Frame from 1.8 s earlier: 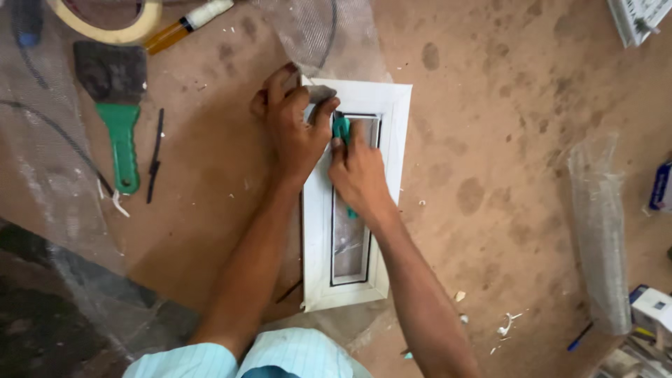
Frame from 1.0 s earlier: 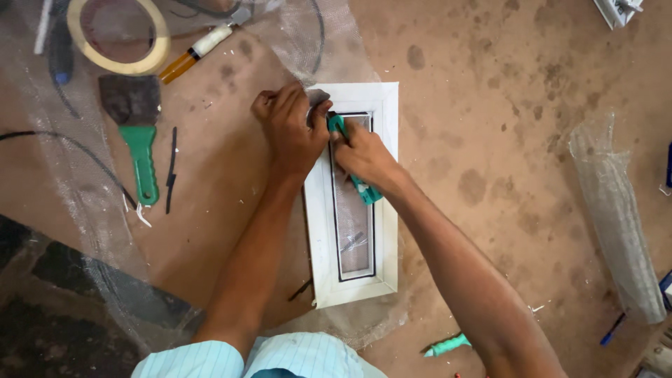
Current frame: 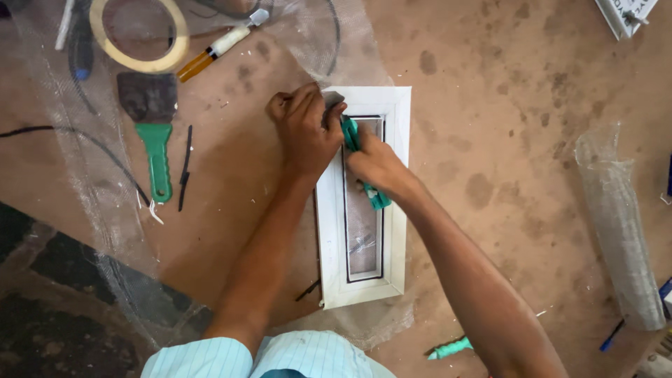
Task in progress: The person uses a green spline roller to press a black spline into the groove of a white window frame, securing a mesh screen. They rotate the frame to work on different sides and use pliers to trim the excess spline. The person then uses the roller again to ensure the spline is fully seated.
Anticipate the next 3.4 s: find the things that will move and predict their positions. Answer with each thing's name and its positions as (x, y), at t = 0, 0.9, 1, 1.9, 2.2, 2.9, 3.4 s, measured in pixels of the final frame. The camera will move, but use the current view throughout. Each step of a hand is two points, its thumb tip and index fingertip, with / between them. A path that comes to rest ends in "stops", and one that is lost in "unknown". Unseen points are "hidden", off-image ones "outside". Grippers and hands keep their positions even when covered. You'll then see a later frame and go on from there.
green utility knife: (363, 163) (363, 154) (363, 153) (352, 145) (350, 143) (351, 174) (350, 197)
translucent mesh sheet: (321, 56) (322, 55) (322, 55) (321, 53) (319, 52) (318, 57) (320, 72)
right hand: (354, 157)/(350, 141) (357, 152)/(359, 134) (352, 146)/(357, 126) (349, 154)/(360, 144) (350, 159)/(360, 149) (349, 183)/(360, 174) (350, 204)/(360, 196)

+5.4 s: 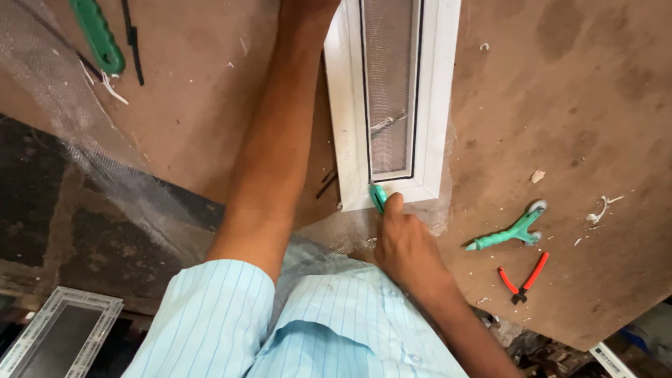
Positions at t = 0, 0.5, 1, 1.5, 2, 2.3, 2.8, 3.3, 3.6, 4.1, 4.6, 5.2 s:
white window frame: hidden hidden (381, 95) (374, 78) (365, 71) (364, 72) (378, 65) (376, 36) (380, 44) (396, 23) (387, 19) (383, 26)
green utility knife: (381, 204) (375, 195) (392, 210) (475, 153) (471, 140) (454, 127) (460, 129) (450, 121) (442, 135) (453, 127) (401, 177) (368, 167)
translucent mesh sheet: hidden hidden outside outside outside outside outside (44, 118) (78, 122) (98, 125) (83, 115) (84, 126)
right hand: (384, 223)/(395, 206) (381, 219)/(390, 197) (390, 228)/(402, 217) (455, 166)/(469, 164) (423, 154)/(475, 140) (430, 147)/(452, 136) (433, 146)/(454, 140) (421, 138)/(444, 125) (415, 148)/(432, 145) (426, 141)/(440, 141) (397, 186)/(404, 175) (365, 185)/(380, 172)

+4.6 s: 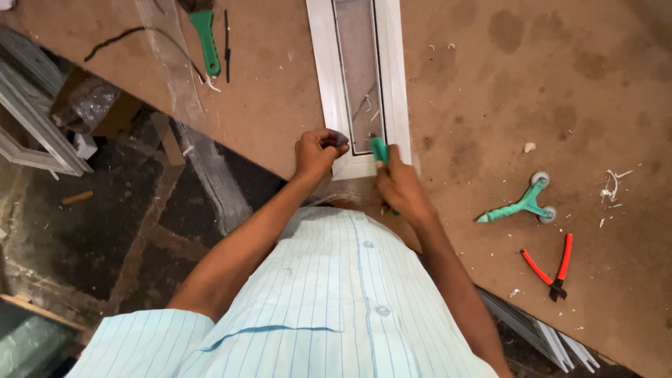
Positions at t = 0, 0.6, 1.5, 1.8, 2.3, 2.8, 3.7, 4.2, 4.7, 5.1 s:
white window frame: (359, 65) (357, 69) (364, 68) (369, 71) (375, 76) (394, 47) (398, 47) (398, 15) (384, 30) (375, 52)
green utility knife: (380, 155) (360, 162) (358, 169) (354, 169) (353, 163) (504, 30) (479, 7) outside outside outside
translucent mesh sheet: (191, 116) (190, 122) (185, 117) (181, 115) (177, 90) (202, 16) outside outside outside outside
left hand: (344, 146)/(344, 140) (342, 139)/(341, 138) (336, 134)/(341, 132) (332, 131)/(339, 129) (342, 125)/(342, 125) (344, 111)/(336, 106) (345, 100)/(343, 94) (335, 77)/(335, 68) (323, 81)/(322, 73) (313, 79)/(314, 72)
right hand: (377, 161)/(383, 156) (359, 176)/(371, 167) (355, 183)/(369, 175) (361, 189)/(368, 177) (353, 184)/(367, 172) (467, 34)/(498, 31) (453, 16)/(462, 13) outside outside outside

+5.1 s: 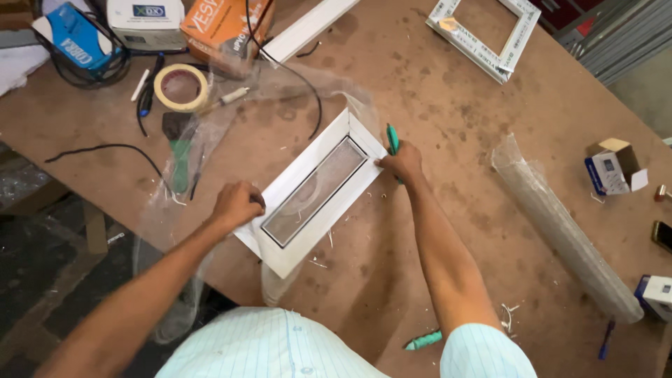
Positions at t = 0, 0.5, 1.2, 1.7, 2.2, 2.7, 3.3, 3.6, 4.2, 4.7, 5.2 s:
white window frame: (315, 191) (354, 200) (363, 204) (355, 205) (350, 203) (347, 200) (351, 201) (350, 204) stops
green utility knife: (394, 145) (436, 268) (373, 223) (315, 200) (284, 183) (279, 171) (282, 152) (277, 143) (268, 147) (267, 154) (269, 168)
translucent mesh sheet: (236, 94) (392, 100) (393, 102) (406, 90) (421, 98) (448, 134) (445, 142) (440, 148) (438, 159) (439, 166) (442, 159)
left hand: (262, 209)/(263, 202) (316, 137)/(319, 131) (309, 153)/(305, 146) (310, 167)/(301, 148) (294, 153)/(290, 140) (292, 147)/(286, 134) (293, 145)/(287, 133) (292, 144)/(282, 134) (289, 142)/(280, 134) (287, 141)/(277, 133) (288, 137)/(278, 129)
right hand: (378, 159)/(391, 154) (417, 264)/(427, 269) (376, 212)/(373, 211) (320, 196)/(323, 193) (293, 182)/(296, 186) (291, 179)/(297, 184) (296, 179)/(303, 180) (292, 175)/(299, 178) (283, 185)/(290, 189) (282, 194)/(291, 200) (286, 203)/(294, 207)

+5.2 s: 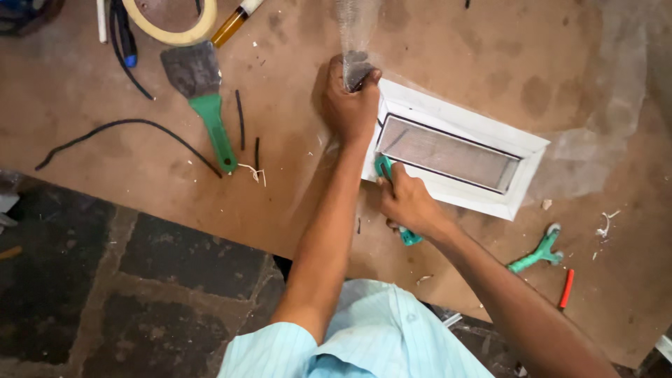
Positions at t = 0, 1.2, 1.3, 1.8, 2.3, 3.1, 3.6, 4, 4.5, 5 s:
white window frame: (448, 152) (425, 136) (425, 136) (425, 136) (425, 136) (447, 163) (449, 165) (444, 159) (454, 168) (466, 179)
green utility knife: (396, 197) (521, 248) (514, 253) (508, 265) stops
green spline roller: (540, 253) (540, 253) (540, 253) (527, 248) (519, 249) (479, 162) (448, 133) (438, 137) (476, 177) (586, 246)
translucent mesh sheet: (620, 84) outside stops
left hand: (373, 72)/(357, 59) (346, 147)/(353, 118) (349, 138)/(359, 117) (342, 152)/(343, 148) (347, 204)/(344, 184) (373, 195)/(371, 167) (375, 191)/(376, 165) (372, 188)/(375, 161) (380, 188)/(378, 164) (352, 214)/(349, 199)
right hand: (381, 183)/(389, 183) (492, 231)/(518, 231) (492, 233)/(517, 232) (511, 248)/(541, 249) (516, 240)/(533, 233) (466, 174)/(444, 165) (442, 155)/(421, 152) (424, 162)/(405, 166) (444, 177)/(429, 166) (581, 222)/(607, 208)

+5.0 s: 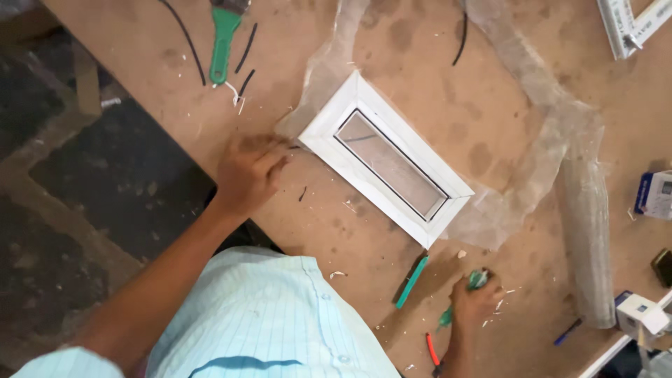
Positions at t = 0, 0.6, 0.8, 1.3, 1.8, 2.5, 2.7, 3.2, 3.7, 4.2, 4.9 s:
white window frame: (392, 165) (367, 162) (357, 153) (332, 133) (307, 118) (291, 104) (289, 106) (291, 117) (312, 119) (317, 117) (323, 126)
green utility knife: (412, 280) (412, 280) (412, 280) (412, 280) (412, 280) (412, 280) (412, 280) (412, 280) (379, 289) (389, 347) (400, 173)
green spline roller: (465, 295) (432, 275) stops
translucent mesh sheet: (525, 68) (525, 68) (525, 68) (448, 68) (471, 215) stops
roll of mesh: (586, 231) (586, 231) (586, 231) (542, 275) (523, 337) stops
left hand: (285, 156)/(288, 139) (286, 149)/(270, 141) (281, 119)/(263, 112) (290, 27)/(282, 19) (327, 26)/outside outside outside outside (323, 8)/outside (333, 7)/outside (326, 16)/outside
right hand: (468, 276)/(490, 270) (470, 232)/(503, 225) (447, 180)/(457, 152) (376, 186)/(379, 176) (390, 224)/(396, 217) (422, 344)/(433, 345) (439, 316)/(445, 314) (381, 328)/(390, 333) (362, 304)/(375, 304) (381, 349)/(374, 353) (401, 196)/(407, 188)

